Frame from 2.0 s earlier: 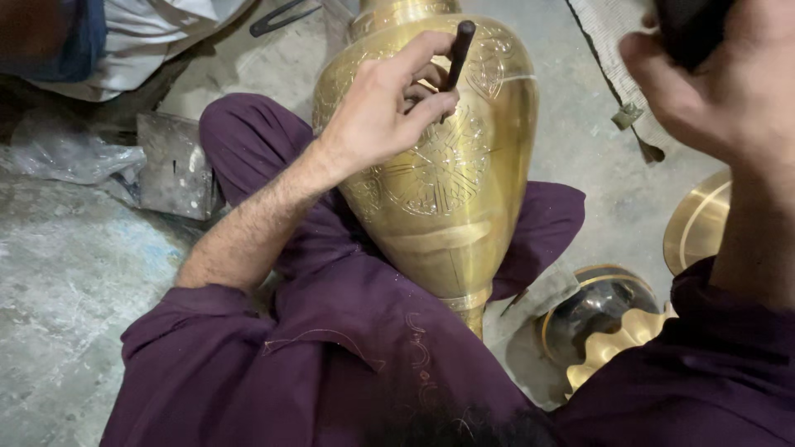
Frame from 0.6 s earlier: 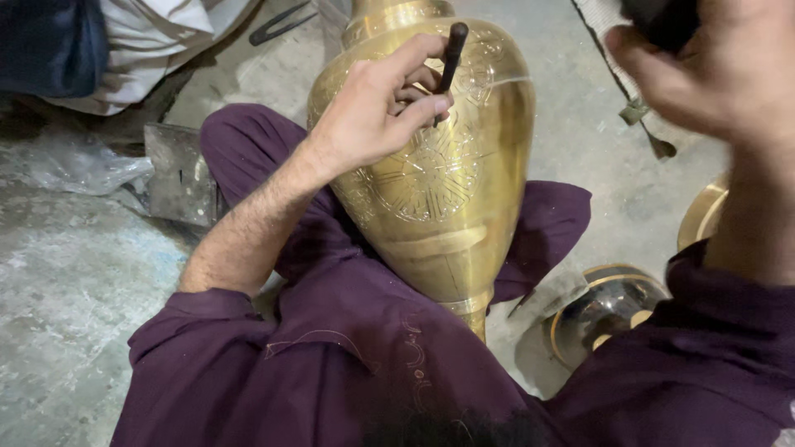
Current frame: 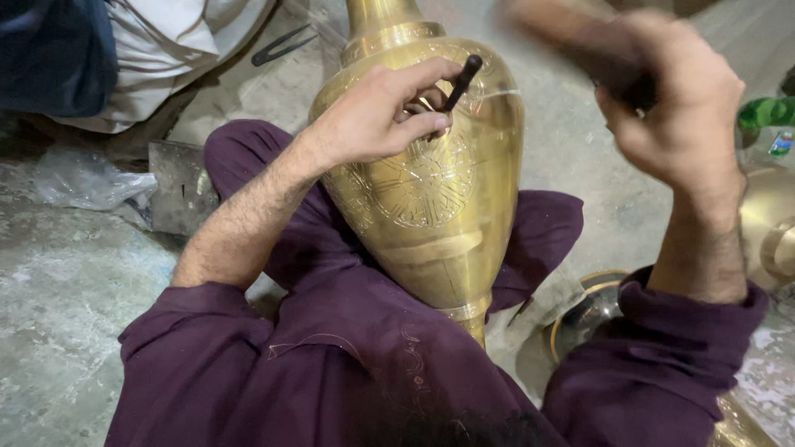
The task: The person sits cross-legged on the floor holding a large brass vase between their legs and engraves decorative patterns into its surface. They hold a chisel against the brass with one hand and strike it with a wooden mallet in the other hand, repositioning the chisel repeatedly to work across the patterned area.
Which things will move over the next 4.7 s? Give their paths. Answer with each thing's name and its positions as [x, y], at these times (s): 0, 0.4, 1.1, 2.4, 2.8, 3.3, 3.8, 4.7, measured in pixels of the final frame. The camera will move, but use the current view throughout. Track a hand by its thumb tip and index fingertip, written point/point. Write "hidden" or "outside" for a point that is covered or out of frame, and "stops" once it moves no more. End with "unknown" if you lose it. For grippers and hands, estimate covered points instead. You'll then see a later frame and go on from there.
dark metal chisel: [457, 89] [477, 65] [442, 76] [432, 115] [454, 120] [476, 157] [432, 107] [419, 114]
flat wooden mallet: [584, 43] [591, 47] [548, 122] [546, 84] [587, 101] [607, 188] [531, 156] [520, 70]
left hand: [449, 121]/[462, 70] [460, 92]/[488, 40] [441, 105]/[442, 53] [427, 140]/[434, 100] [440, 149]/[460, 105] [452, 174]/[493, 149] [428, 133]/[436, 92] [422, 141]/[413, 107]
right hand: [600, 87]/[628, 29] [632, 102]/[654, 41] [569, 169]/[583, 116] [586, 97]/[601, 102] [592, 141]/[606, 91] [560, 204]/[609, 185] [536, 197]/[558, 152] [578, 81]/[592, 72]

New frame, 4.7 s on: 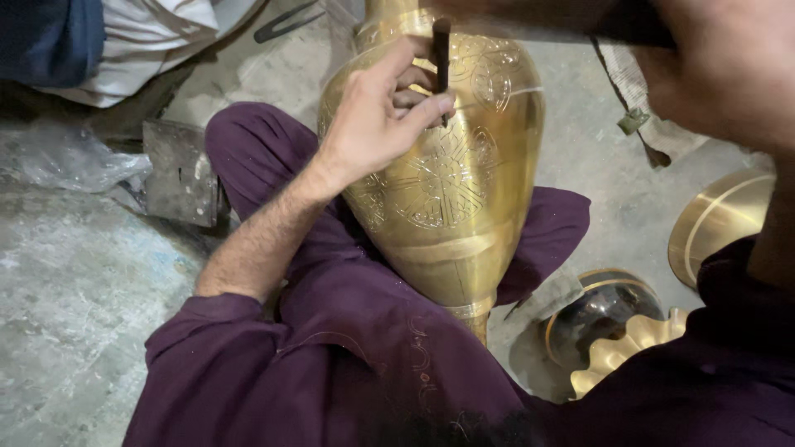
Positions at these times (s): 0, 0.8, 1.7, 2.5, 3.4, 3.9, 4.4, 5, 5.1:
dark metal chisel: [442, 68] [507, 53] [535, 96] [510, 59] [453, 65] [485, 27] [524, 111] [517, 124] [519, 114]
flat wooden mallet: [559, 17] [691, 52] [645, 134] [710, 35] outside [607, 78] [580, 161] [599, 183] [705, 195]
left hand: [444, 99]/[436, 60] [493, 84]/[515, 28] [507, 115]/[556, 79] [490, 89]/[521, 37] [454, 93]/[448, 58] [474, 63]/outside [491, 123]/[540, 114] [482, 132]/[537, 131] [485, 125]/[533, 120]
right hand: [626, 28]/[642, 18] [640, 84]/outside [602, 155]/[657, 121] [650, 98]/[707, 7] [664, 9]/outside [597, 140]/[640, 78] [573, 210]/[612, 162] [579, 209]/[643, 187] [592, 201]/[665, 181]

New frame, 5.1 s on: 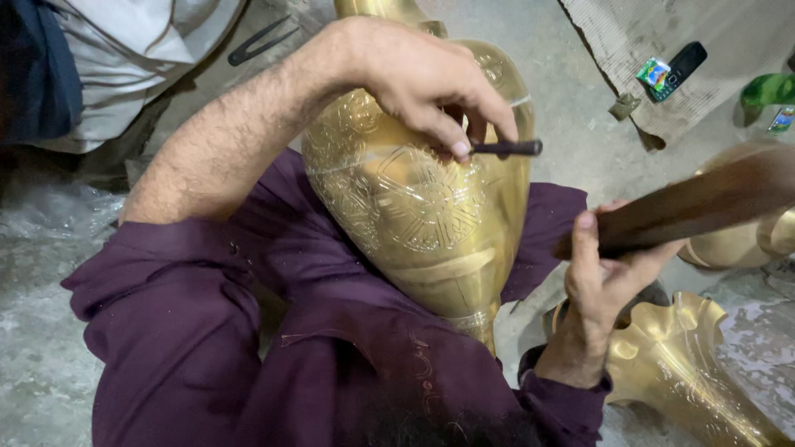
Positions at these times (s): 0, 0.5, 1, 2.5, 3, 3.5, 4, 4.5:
dark metal chisel: [496, 149] [492, 114] [495, 137] [459, 84] [501, 145] [514, 127] [524, 126] [511, 100]
flat wooden mallet: [683, 209] [543, 165] [623, 161] [654, 26] [598, 176] [566, 164] [642, 173] [697, 97]
left hand: [464, 162]/[511, 152] [463, 141]/[509, 107] [459, 154]/[516, 136] [449, 124]/[461, 65] [465, 161]/[519, 140] [479, 146]/[532, 127] [489, 149]/[533, 129] [485, 130]/[525, 88]
right hand: [576, 216]/[644, 196] [539, 212]/[570, 166] [595, 196]/[653, 159] [635, 62]/[627, 10] [587, 214]/[656, 185] [563, 206]/[599, 158] [566, 202]/[621, 171] [613, 158]/[679, 106]

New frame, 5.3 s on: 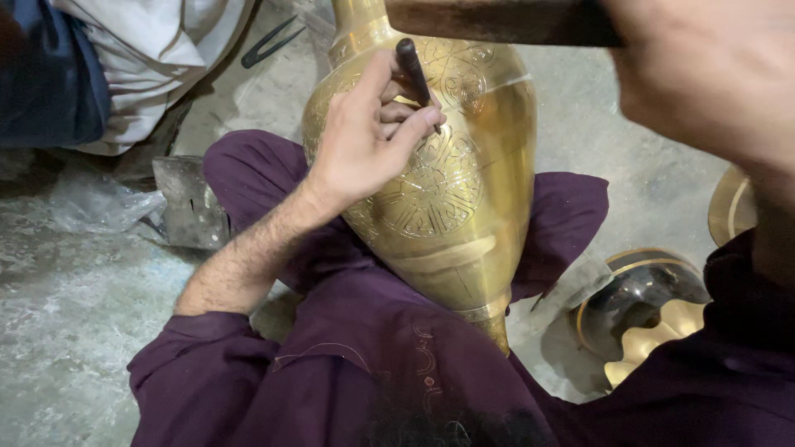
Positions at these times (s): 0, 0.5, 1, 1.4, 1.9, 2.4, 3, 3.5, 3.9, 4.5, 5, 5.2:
dark metal chisel: [420, 84] [423, 84] [481, 85] [499, 138] [501, 119] [445, 44] [477, 62] [484, 68] [455, 51] [399, 74] [416, 58] [431, 53]
flat wooden mallet: [509, 20] [641, 10] [626, 58] [590, 161] [605, 141] [561, 163] [625, 79] [594, 3] outside outside outside outside
left hand: [429, 113]/[417, 72] [428, 109]/[419, 73] [461, 119]/[487, 78] [463, 147]/[516, 139] [469, 139]/[522, 124] [446, 81]/[474, 28] [468, 98]/[518, 56] [458, 100]/[504, 59] [449, 86]/[473, 28] [416, 95]/[396, 56] [421, 88]/[414, 45] [439, 82]/[434, 21]
right hand: [621, 35]/[588, 9] [596, 22]/[606, 22] [628, 109]/[670, 49] [560, 193]/[606, 164] [586, 190]/[645, 156] [544, 197]/[574, 149] [602, 146]/[649, 84] [620, 106]/[687, 29] [636, 73]/outside outside outside outside

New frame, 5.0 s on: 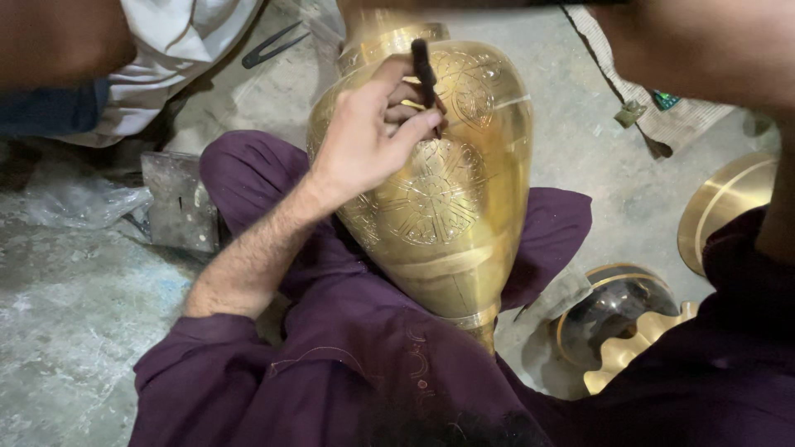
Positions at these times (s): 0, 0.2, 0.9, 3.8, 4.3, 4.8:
dark metal chisel: [427, 84] [443, 82] [491, 93] [382, 135] [375, 124] [382, 127]
flat wooden mallet: [522, 4] [538, 13] [559, 121] [498, 340] stops
left hand: [430, 112]/[426, 72] [449, 108]/[447, 53] [476, 123]/[512, 77] [418, 109]/[400, 65] [417, 111]/[388, 54] [424, 112]/[396, 47]
right hand: [588, 19]/[594, 6] [609, 33]/outside [570, 172]/[595, 112] unknown

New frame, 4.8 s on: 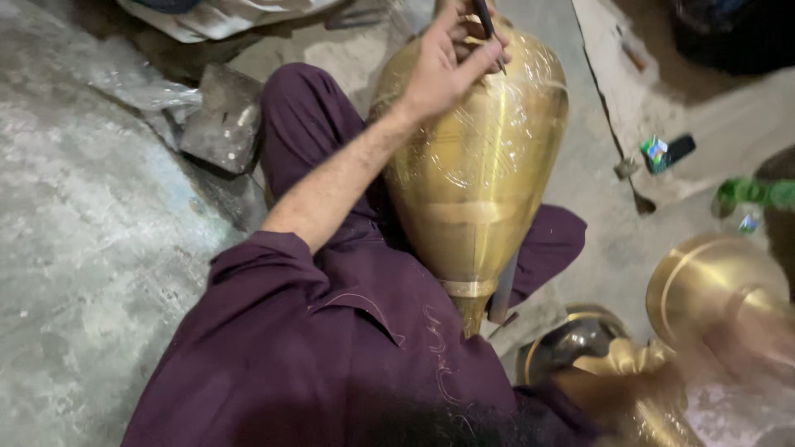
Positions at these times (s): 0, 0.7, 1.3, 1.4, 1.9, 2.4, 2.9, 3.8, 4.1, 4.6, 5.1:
dark metal chisel: [488, 27] [568, 103] [560, 131] [559, 131] [561, 118] [554, 90] [524, 81] [531, 82] [559, 91] [554, 145] [588, 146]
flat wooden mallet: [504, 286] [598, 245] [596, 191] [653, 202] [654, 160] [665, 99] [670, 55] [642, 59] [674, 119] [569, 212] [562, 217]
left hand: [532, 15]/outside [558, 123]/[586, 100] [531, 141]/[569, 137] [532, 139]/[567, 136] [536, 131]/[570, 115] [539, 113]/[565, 80] [520, 99]/[527, 66] [523, 102]/[531, 71] [536, 112]/[567, 82] [527, 139]/[563, 149] [564, 151]/[592, 152]
right hand: [717, 281]/[767, 281] [561, 260]/[591, 236] [563, 220]/[611, 201] [580, 222]/[635, 209] [604, 210]/[661, 168] [657, 160]/[703, 100] [673, 121]/[676, 56] [676, 122]/[701, 63] [630, 174]/[682, 122] [537, 236]/[589, 224] [532, 240]/[580, 222]

